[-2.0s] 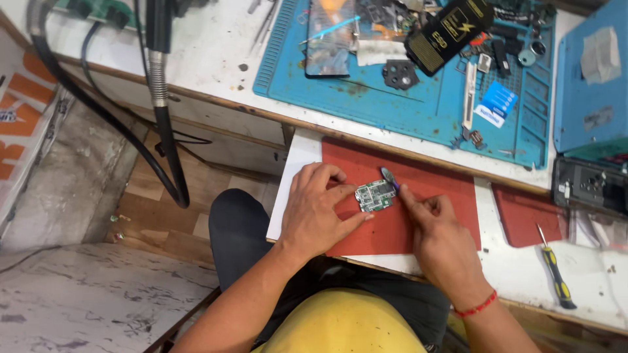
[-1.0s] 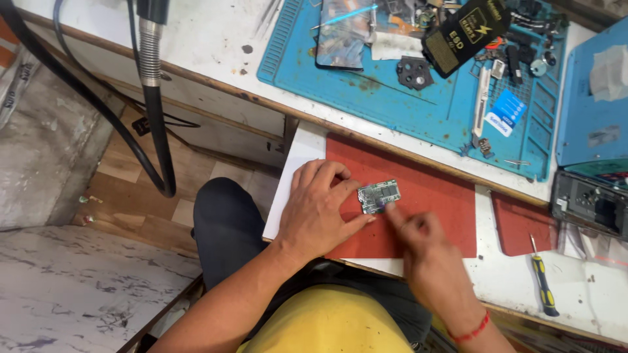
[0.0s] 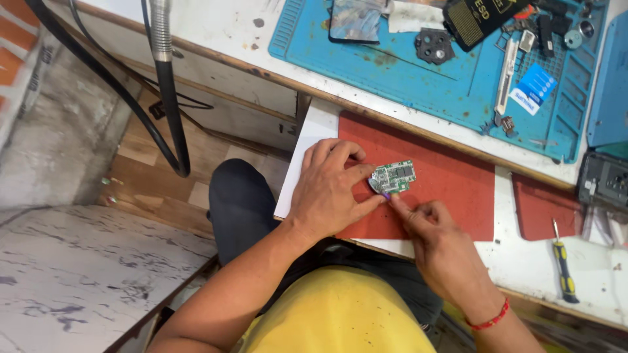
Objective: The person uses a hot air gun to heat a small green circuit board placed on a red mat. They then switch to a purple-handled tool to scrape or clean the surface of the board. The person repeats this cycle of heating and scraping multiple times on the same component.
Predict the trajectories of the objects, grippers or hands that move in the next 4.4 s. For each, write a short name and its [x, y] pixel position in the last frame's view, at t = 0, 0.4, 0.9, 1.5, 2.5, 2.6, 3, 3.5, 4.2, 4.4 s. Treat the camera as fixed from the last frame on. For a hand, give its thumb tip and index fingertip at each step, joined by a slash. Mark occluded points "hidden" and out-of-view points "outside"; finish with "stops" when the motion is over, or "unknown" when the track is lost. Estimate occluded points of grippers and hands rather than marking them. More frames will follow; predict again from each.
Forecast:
purple and teal toothbrush: [387, 196] [409, 173] [410, 179] [384, 189] [385, 192] [414, 171] [401, 199] [393, 186] stops
right hand: [425, 229]/[402, 190] [432, 224]/[410, 184] [435, 228]/[412, 188] [424, 224]/[400, 185] [423, 229]/[401, 187] [434, 219]/[416, 178] [430, 244]/[413, 192] [428, 225]/[410, 179] [424, 220]/[411, 178] [424, 227]/[407, 181]

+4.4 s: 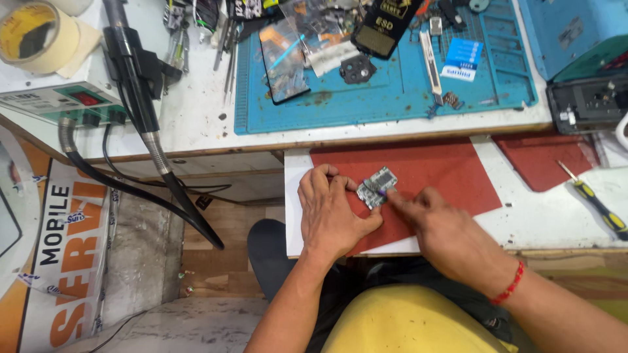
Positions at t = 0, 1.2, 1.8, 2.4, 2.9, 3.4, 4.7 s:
purple and teal toothbrush: [381, 193] [386, 200] [372, 187] [386, 195] [377, 192] [393, 175] [368, 196]
left hand: [376, 214]/[350, 190] [377, 211]/[353, 184] [375, 211]/[352, 184] [376, 210]/[354, 184] [371, 208]/[351, 184] stops
right hand: [424, 218]/[392, 182] [434, 229]/[393, 190] [419, 226]/[380, 192] [435, 220]/[400, 184] [425, 218]/[393, 185] [435, 209]/[408, 175] [417, 222]/[383, 188]

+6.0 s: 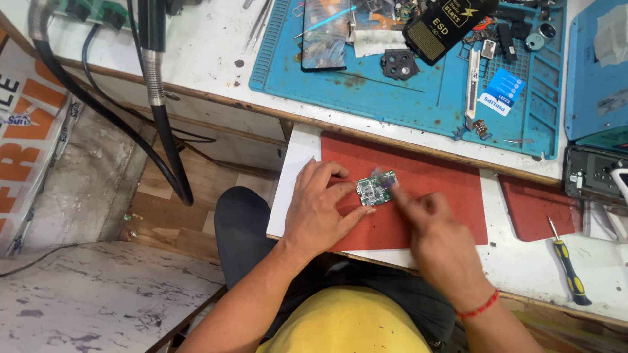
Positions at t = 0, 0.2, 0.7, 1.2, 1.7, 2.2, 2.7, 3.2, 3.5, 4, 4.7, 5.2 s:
purple and teal toothbrush: [389, 182] [374, 205] [395, 191] [467, 196] [475, 204] stops
black hot air gun: [152, 22] [152, 22] [152, 22] [152, 22] outside outside [391, 203] [299, 211] [321, 216] [315, 214] stops
small green circuit board: [376, 189] [378, 186] [377, 190] [393, 188] [393, 188] [393, 188] [393, 188] [393, 188] [386, 196] stops
left hand: [370, 213]/[354, 187] [367, 213]/[354, 185] [370, 213]/[353, 183] [317, 167]/[297, 133] [168, 8]/[162, 13] [166, 23]/outside [334, 243]/[314, 233] [316, 186]/[329, 187] [344, 195]/[348, 192] [347, 199]/[346, 191] [351, 207]/[348, 192] [349, 196]/[344, 184]
right hand: [419, 225]/[391, 185] [414, 246]/[384, 204] [421, 227]/[397, 188] [473, 206]/[475, 191] [465, 209]/[481, 189] [417, 213]/[431, 183] [375, 220]/[396, 189] [411, 204]/[416, 177] [411, 209]/[404, 178] [404, 204]/[398, 180] [404, 203]/[401, 178] [404, 205]/[385, 176]

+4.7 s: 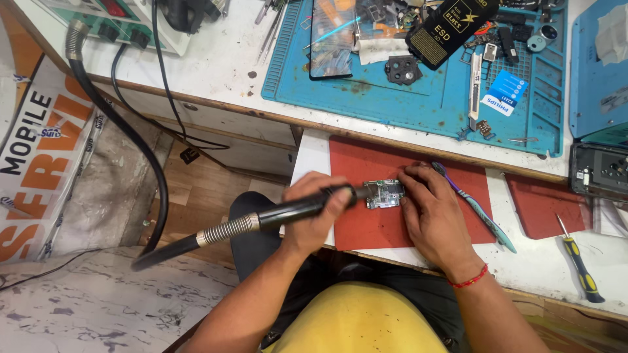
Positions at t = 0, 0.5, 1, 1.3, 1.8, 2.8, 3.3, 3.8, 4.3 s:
black hot air gun: [310, 206] [315, 207] [341, 207] [324, 210] [331, 211] [332, 217] [329, 215] [321, 211] [324, 211]
small green circuit board: [384, 194] [383, 193] [376, 192] [376, 192] [375, 190] [375, 187] [373, 189] [367, 186] [368, 184]
left hand: [350, 201]/[348, 187] [349, 191]/[345, 180] [346, 197]/[341, 187] [345, 197]/[340, 184] [342, 190]/[336, 180] [335, 184]/[333, 180] [342, 189]/[334, 177] [347, 203]/[337, 187] [344, 198]/[335, 183]
right hand: [404, 199]/[401, 175] [405, 201]/[385, 173] [397, 199]/[380, 176] [397, 198]/[379, 174] [394, 192]/[383, 169] [394, 189]/[384, 169] [393, 189]/[383, 170] [387, 189]/[378, 169] [388, 187]/[379, 166]

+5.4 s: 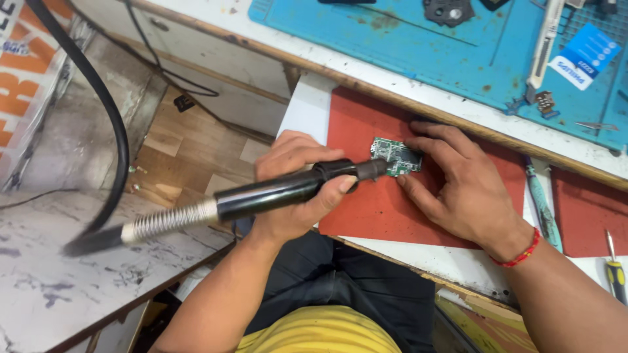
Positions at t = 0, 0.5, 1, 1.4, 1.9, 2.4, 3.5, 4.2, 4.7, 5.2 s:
black hot air gun: [291, 188] [277, 177] [271, 174] [272, 187] [284, 199] [267, 187] [287, 190] [268, 186] [267, 185] [279, 188]
small green circuit board: [395, 157] [393, 158] [393, 159] [389, 158] [391, 158] hidden [381, 164] [388, 157] stops
left hand: [345, 171]/[332, 150] [340, 165]/[327, 149] [334, 167]/[321, 146] [331, 179]/[320, 154] [340, 190]/[324, 164] [332, 185]/[317, 162] [352, 204]/[336, 162] [328, 180]/[314, 159] [328, 173]/[309, 148] [337, 182]/[319, 153]

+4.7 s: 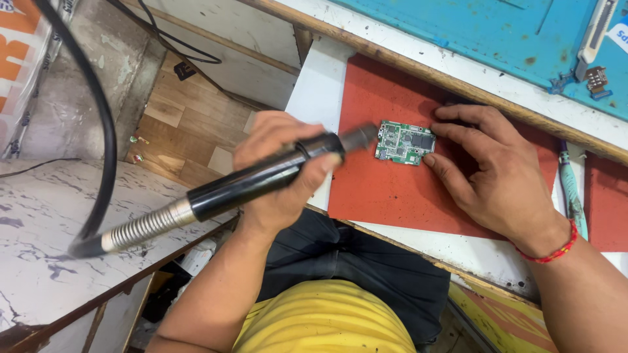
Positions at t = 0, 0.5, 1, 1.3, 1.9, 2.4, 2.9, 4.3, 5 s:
black hot air gun: [273, 175] [286, 179] [286, 186] [287, 188] [278, 173] [278, 175] [289, 182] [293, 187] [293, 159]
left hand: [341, 163]/[320, 134] [351, 174]/[331, 141] [345, 177]/[332, 147] [353, 181]/[334, 145] [346, 164]/[324, 133] [344, 162]/[323, 133] [355, 176]/[333, 142] [359, 194]/[342, 147] [359, 159]/[351, 131]

